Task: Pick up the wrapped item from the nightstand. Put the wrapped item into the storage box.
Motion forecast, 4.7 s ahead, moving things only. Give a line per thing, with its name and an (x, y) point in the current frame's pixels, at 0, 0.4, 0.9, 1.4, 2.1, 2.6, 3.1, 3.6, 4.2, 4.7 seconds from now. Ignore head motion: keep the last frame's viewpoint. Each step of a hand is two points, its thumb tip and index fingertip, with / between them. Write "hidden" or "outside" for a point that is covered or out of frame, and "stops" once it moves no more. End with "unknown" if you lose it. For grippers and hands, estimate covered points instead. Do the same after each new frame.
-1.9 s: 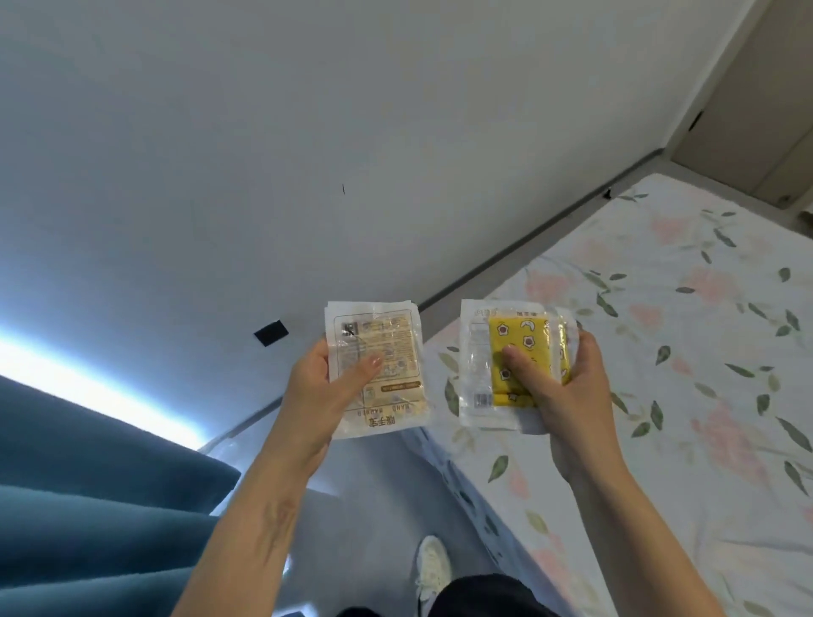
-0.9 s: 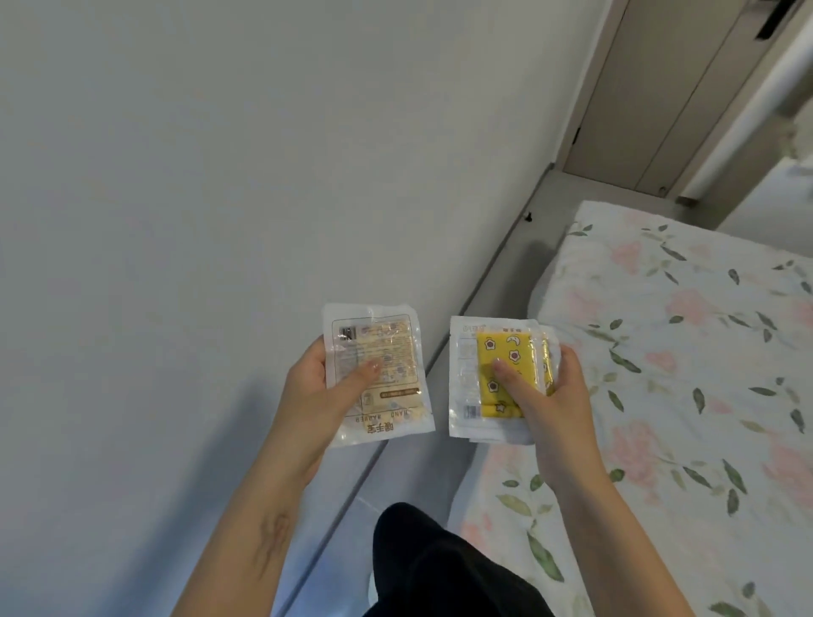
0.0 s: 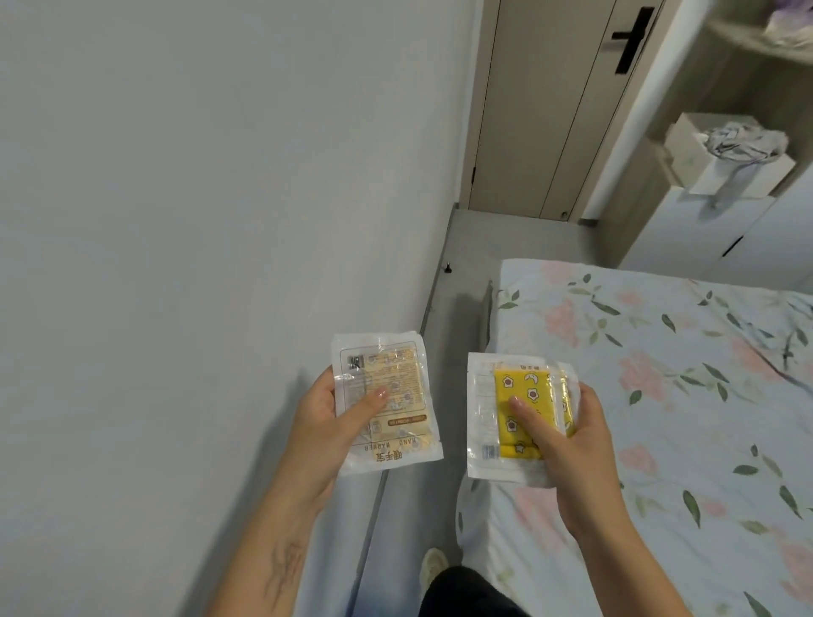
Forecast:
bunch of beige wrapped packets: (386, 401) (435, 232) (451, 148) (468, 96) (528, 40) (572, 35) (623, 24) (725, 8) outside hidden
bunch of yellow wrapped packets: (522, 416) (533, 244) (513, 142) (524, 89) (570, 41) (608, 33) (652, 13) outside outside outside
left hand: (383, 399)/(377, 374) (434, 225)/(431, 211) (452, 141)/(449, 132) (469, 90)/(466, 83) (529, 36)/(528, 32) (573, 31)/(574, 29) (626, 22)/(631, 14) (729, 7)/outside outside outside
right hand: (512, 405)/(543, 383) (527, 238)/(549, 223) (507, 139)/(525, 129) (520, 89)/(535, 79) (566, 43)/(581, 37) (606, 39)/(622, 34) (653, 19)/(669, 17) (749, 5)/(765, 4) outside outside

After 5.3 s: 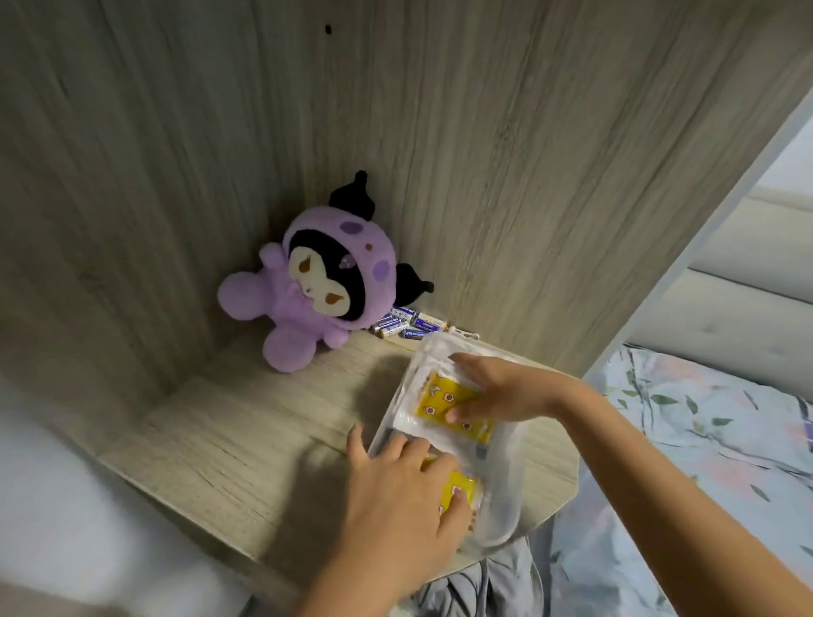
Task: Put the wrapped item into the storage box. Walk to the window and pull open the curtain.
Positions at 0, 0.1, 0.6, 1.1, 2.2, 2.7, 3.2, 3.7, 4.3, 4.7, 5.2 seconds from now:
bunch of yellow wrapped packets: (453, 411) (455, 418) (456, 429) (435, 418) (464, 433) hidden hidden hidden hidden hidden hidden
left hand: (463, 495)/(452, 484) (464, 497)/(449, 490) (460, 493)/(441, 480) (461, 488)/(437, 473) (448, 434)/(458, 433) outside unknown
right hand: (443, 413)/(444, 355) (439, 397)/(454, 381) (438, 398)/(434, 373) (436, 433)/(437, 375) (592, 472)/(584, 450) unknown

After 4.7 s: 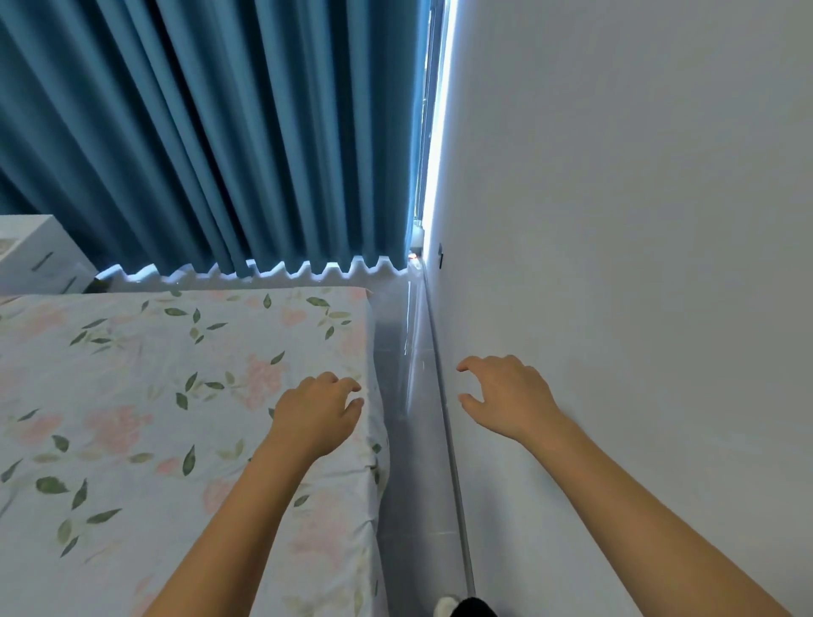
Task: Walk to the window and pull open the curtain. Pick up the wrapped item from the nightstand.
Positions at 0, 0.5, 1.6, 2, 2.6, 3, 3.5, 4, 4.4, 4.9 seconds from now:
left hand: (362, 393)/(359, 380) (393, 228)/(390, 227) (339, 116)/(342, 124) (305, 111)/(307, 117) (218, 132)/(216, 138) (126, 128)/(128, 137) (31, 127)/(33, 136) outside outside outside
right hand: (462, 392)/(456, 361) (452, 239)/(451, 231) (389, 113)/(390, 117) (345, 101)/(343, 103) (232, 111)/(226, 114) (145, 106)/(139, 110) (54, 111)/(51, 118) outside outside outside

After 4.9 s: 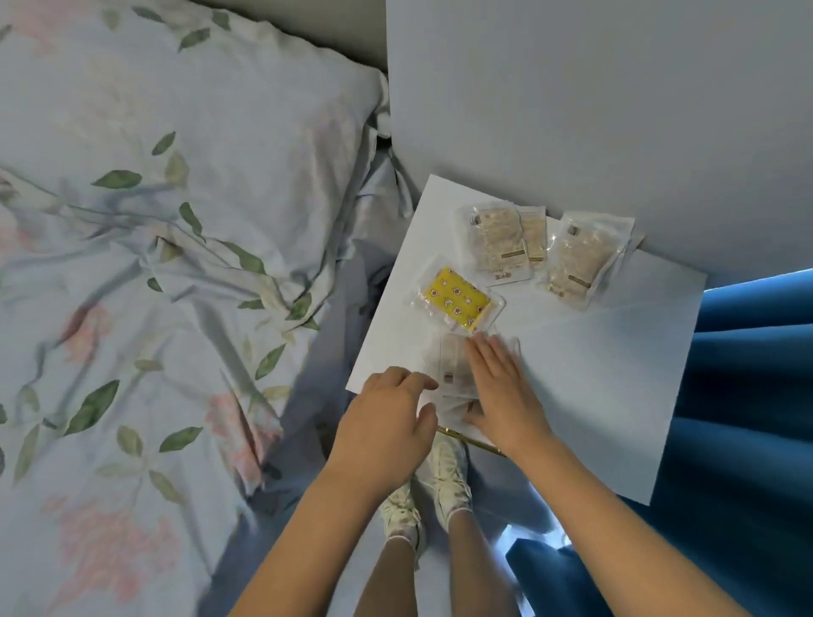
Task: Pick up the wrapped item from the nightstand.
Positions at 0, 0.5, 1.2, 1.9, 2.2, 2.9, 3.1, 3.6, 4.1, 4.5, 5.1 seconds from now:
yellow and beige wrapped packet: (462, 360) (474, 361) (510, 343) (401, 390) (432, 415) (401, 426) (404, 423) (419, 419) (426, 417) (458, 602) hidden
beige wrapped packet: hidden (456, 351) (456, 351) (458, 368) (401, 339) (359, 366) (362, 365) (379, 363) (388, 358) hidden hidden
yellow patterned wrapped packet: (456, 298) (456, 298) (456, 298) (456, 298) (456, 298) (457, 312) (468, 297) (481, 402) (531, 374) (805, 342) hidden
beige wrapped packet: (488, 399) (488, 399) (488, 399) (488, 399) (488, 399) (488, 399) (488, 399) (488, 399) (498, 419) (708, 507) hidden
left hand: (430, 396)/(437, 372) (424, 388)/(428, 373) (459, 350)/(439, 335) (393, 366)/(406, 357) (413, 336)/(429, 347) (371, 364)/(381, 369) (373, 362)/(382, 366) (385, 358)/(394, 364) (390, 374)/(398, 363) (391, 469)/(417, 401) unknown
right hand: (462, 407)/(470, 332) (487, 379)/(473, 341) (524, 331)/(511, 345) (459, 370)/(473, 349) (407, 361)/(417, 372) (461, 334)/(482, 297) (467, 316)/(491, 297) (480, 431)/(499, 400) (526, 366)/(532, 352) outside unknown

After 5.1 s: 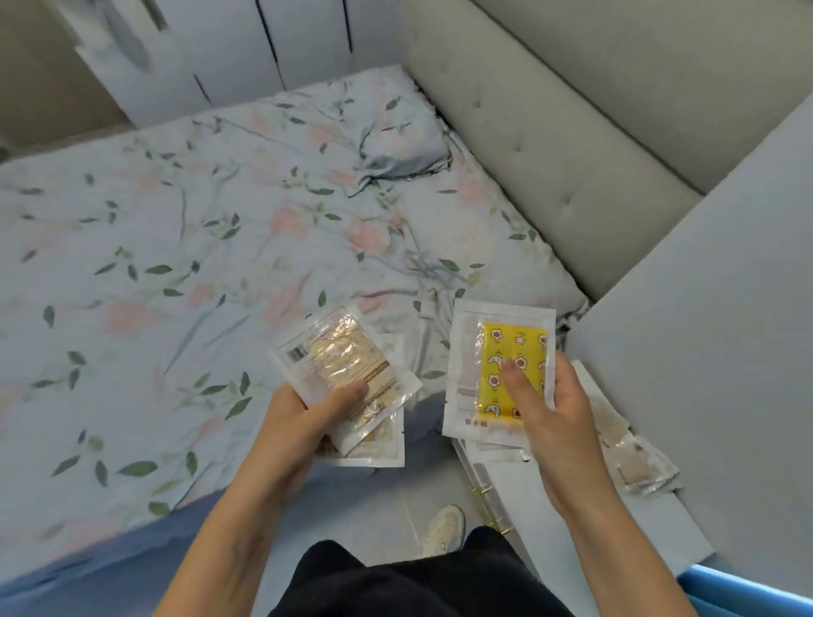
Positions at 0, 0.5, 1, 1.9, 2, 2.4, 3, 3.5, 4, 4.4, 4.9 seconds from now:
yellow and beige wrapped packet: (379, 444) outside outside outside outside outside outside outside outside outside outside
beige wrapped packet: (347, 373) outside outside hidden hidden outside outside outside outside outside outside
yellow patterned wrapped packet: (503, 373) outside outside outside outside outside outside outside outside outside outside
beige wrapped packet: (495, 453) outside outside outside outside outside outside outside outside outside outside
left hand: (382, 387)/(375, 370) outside outside unknown
right hand: (510, 362)/(511, 342) outside outside outside outside outside outside outside outside outside outside

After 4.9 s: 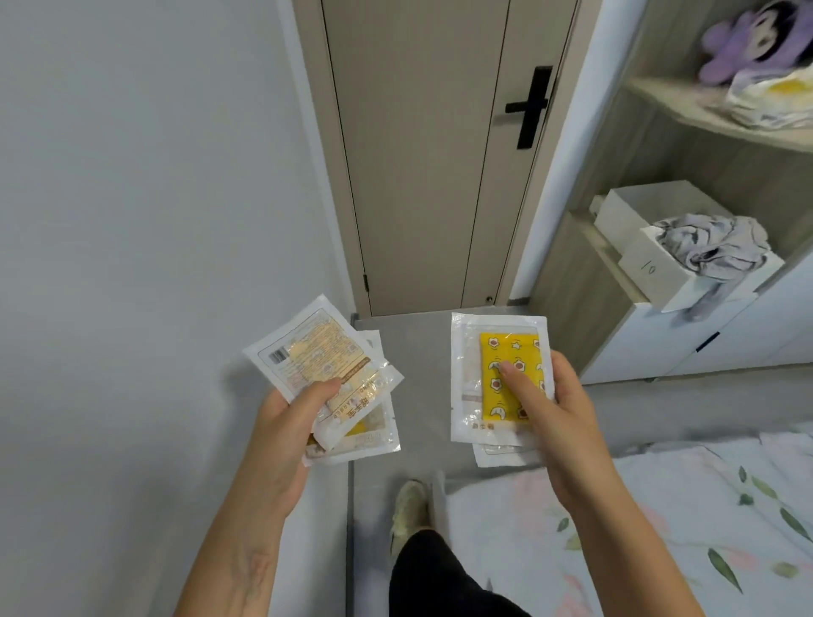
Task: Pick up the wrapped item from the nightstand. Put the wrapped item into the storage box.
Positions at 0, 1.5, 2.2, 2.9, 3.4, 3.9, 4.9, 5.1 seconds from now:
yellow and beige wrapped packet: (368, 433) (662, 81) (763, 69) hidden hidden hidden hidden hidden
beige wrapped packet: (324, 369) (674, 51) (782, 38) hidden hidden hidden hidden hidden
yellow patterned wrapped packet: (503, 378) (728, 60) outside (809, 20) (789, 58) (781, 74) (808, 66) (808, 64)
beige wrapped packet: (504, 455) (695, 85) (787, 64) hidden hidden hidden hidden hidden
left hand: (338, 375)/(334, 345) (678, 59)/(689, 51) (801, 33)/(800, 32) outside/(811, 12) (795, 46)/(803, 33) (779, 68)/(782, 66) (759, 98)/(758, 90) (758, 97)/(741, 110)
right hand: (503, 356)/(508, 345) (739, 49)/(749, 46) outside (803, 18)/outside (770, 65)/outside (762, 66)/(765, 71) (779, 53)/(773, 65) (788, 42)/(778, 54)

